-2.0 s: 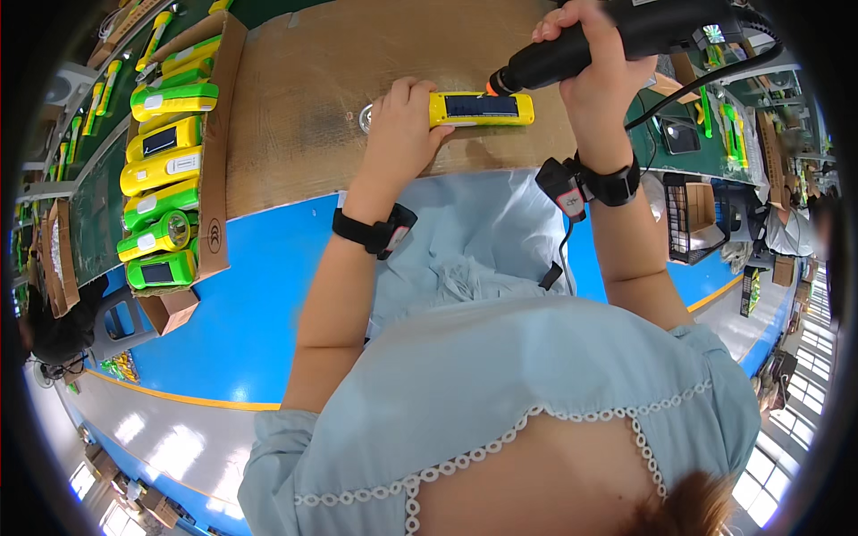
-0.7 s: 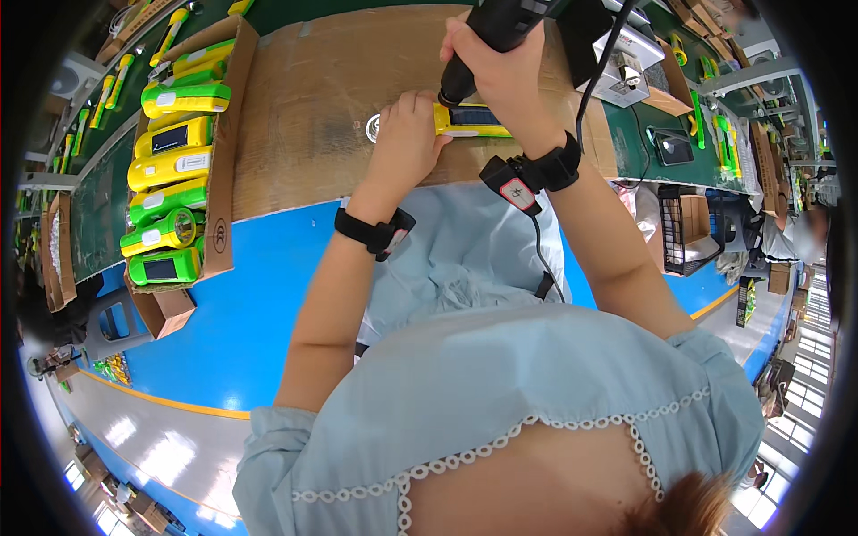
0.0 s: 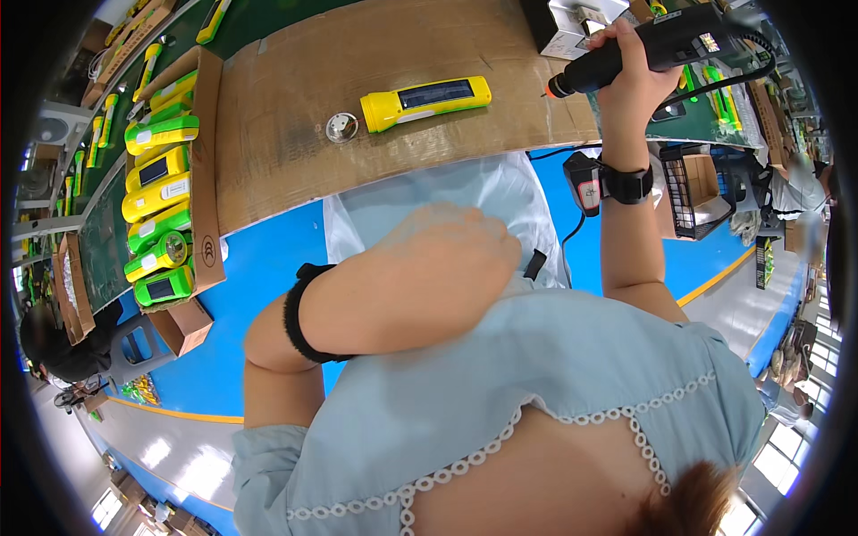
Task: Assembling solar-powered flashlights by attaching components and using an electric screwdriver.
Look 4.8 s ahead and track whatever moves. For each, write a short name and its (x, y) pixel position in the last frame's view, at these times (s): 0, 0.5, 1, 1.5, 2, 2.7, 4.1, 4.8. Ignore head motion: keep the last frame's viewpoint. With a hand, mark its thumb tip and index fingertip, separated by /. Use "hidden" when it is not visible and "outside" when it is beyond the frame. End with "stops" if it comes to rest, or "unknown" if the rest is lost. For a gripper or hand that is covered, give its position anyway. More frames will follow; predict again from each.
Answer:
black electric screwdriver: (643, 51) (688, 38) outside (586, 27) (517, 21) (479, 19) (595, 33) (594, 48)
yellow solar flashlight: (426, 100) (426, 100) (426, 100) (424, 103) (410, 105) (407, 106) outside outside
yellow solar flashlight: (214, 19) (214, 19) (214, 19) (214, 19) (214, 19) (214, 19) (214, 19) outside
left hand: (506, 309)/(495, 295) (529, 438)/(519, 413) (511, 349)/(536, 332) (420, 128)/(403, 91) (419, 125)/(405, 91) (422, 125)/(405, 90) outside outside
right hand: (621, 25)/(629, 28) (662, 10)/(691, 22) outside (552, 20)/outside (448, 39)/outside (412, 51)/(433, 4) (609, 72)/(555, 16) (583, 39)/(563, 33)

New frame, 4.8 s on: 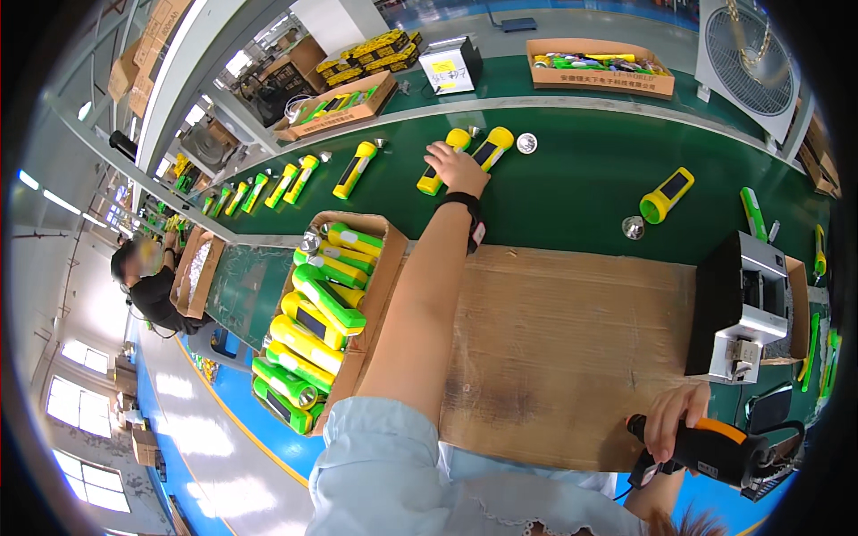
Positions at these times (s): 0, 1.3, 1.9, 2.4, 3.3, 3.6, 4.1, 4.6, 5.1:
black electric screwdriver: (704, 446) hidden (792, 392) (811, 376) (807, 346) (790, 382) (807, 334) (741, 460) (728, 454)
yellow solar flashlight: (488, 153) (560, 409) (591, 411) (592, 415) (591, 409) (591, 409) (592, 405) stops
yellow solar flashlight: (441, 162) (450, 358) stops
left hand: (483, 177)/(451, 159) (561, 440)/(566, 390) (576, 422)/(586, 391) (582, 423)/(590, 391) (583, 422)/(594, 386) (584, 419)/(592, 390) (579, 413)/(586, 385) stops

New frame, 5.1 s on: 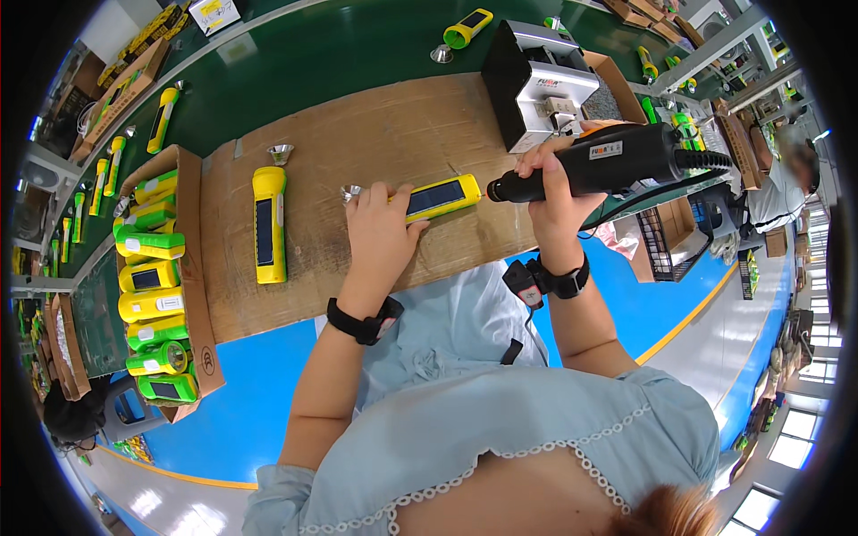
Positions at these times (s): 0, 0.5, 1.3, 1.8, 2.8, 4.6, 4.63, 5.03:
black electric screwdriver: (593, 163) (565, 149) (657, 106) (628, 100) (579, 128) (623, 75) (621, 79) (539, 167)
left hand: (423, 222)/(410, 189) (424, 222)/(410, 189) (422, 220)/(408, 188) (424, 224)/(413, 192) (426, 222)/(413, 190) (408, 225)/(391, 195) (408, 224)/(391, 194) (413, 220)/(395, 187)
right hand: (542, 155)/(578, 123) (514, 153)/(543, 119) (624, 84)/(656, 71) (603, 92)/(617, 70) (533, 122)/(532, 126) (602, 62)/(618, 51) (600, 64)/(615, 49) (497, 157)/(488, 164)

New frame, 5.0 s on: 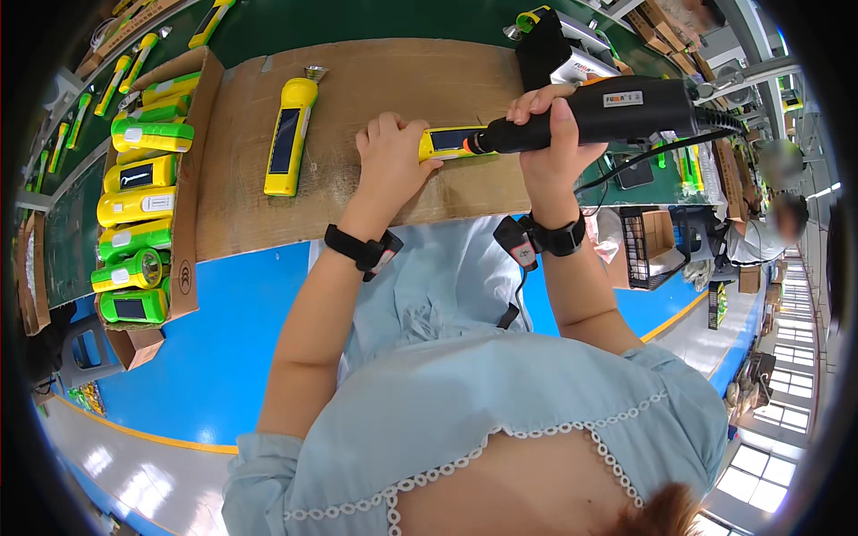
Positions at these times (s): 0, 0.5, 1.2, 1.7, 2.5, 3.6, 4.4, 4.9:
black electric screwdriver: (590, 115) (555, 101) (515, 81) (628, 91) (620, 76) (518, 54) (487, 45) (646, 144)
yellow solar flashlight: (442, 143) (439, 143) (435, 145) (452, 141) (455, 148) (445, 145) (442, 148) (440, 112)
left hand: (435, 162)/(425, 127) (436, 163)/(429, 128) (436, 161)/(426, 132) (429, 164)/(419, 131) (426, 170)/(420, 135) (433, 167)/(428, 130) (419, 170)/(421, 129) (423, 155)/(406, 125)
right hand: (556, 99)/(547, 103) (517, 88)/(520, 80) (462, 85)/(499, 66) (617, 61)/(637, 61) (603, 61)/(614, 60) (479, 49)/(489, 47) (437, 61)/(471, 25) (616, 131)/(637, 108)

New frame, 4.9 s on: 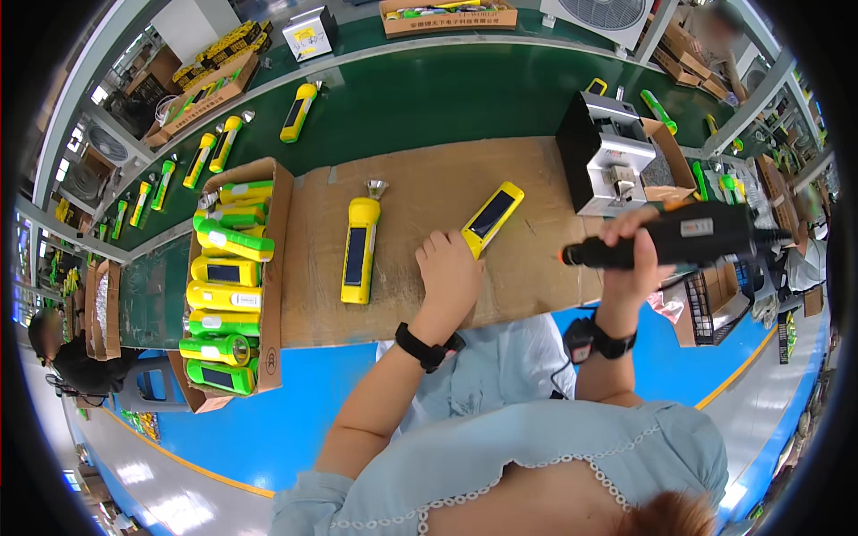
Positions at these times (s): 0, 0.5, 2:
black electric screwdriver: (666, 239) (665, 238) (688, 165)
yellow solar flashlight: (487, 222) (501, 78) (501, 78)
yellow solar flashlight: (359, 249) (359, 249) (475, 271)
left hand: (478, 259)/(459, 233) (499, 170)/(475, 147) (511, 278)/(496, 251)
right hand: (636, 234)/(657, 198) (632, 221)/(666, 202) (671, 148)/(692, 136)

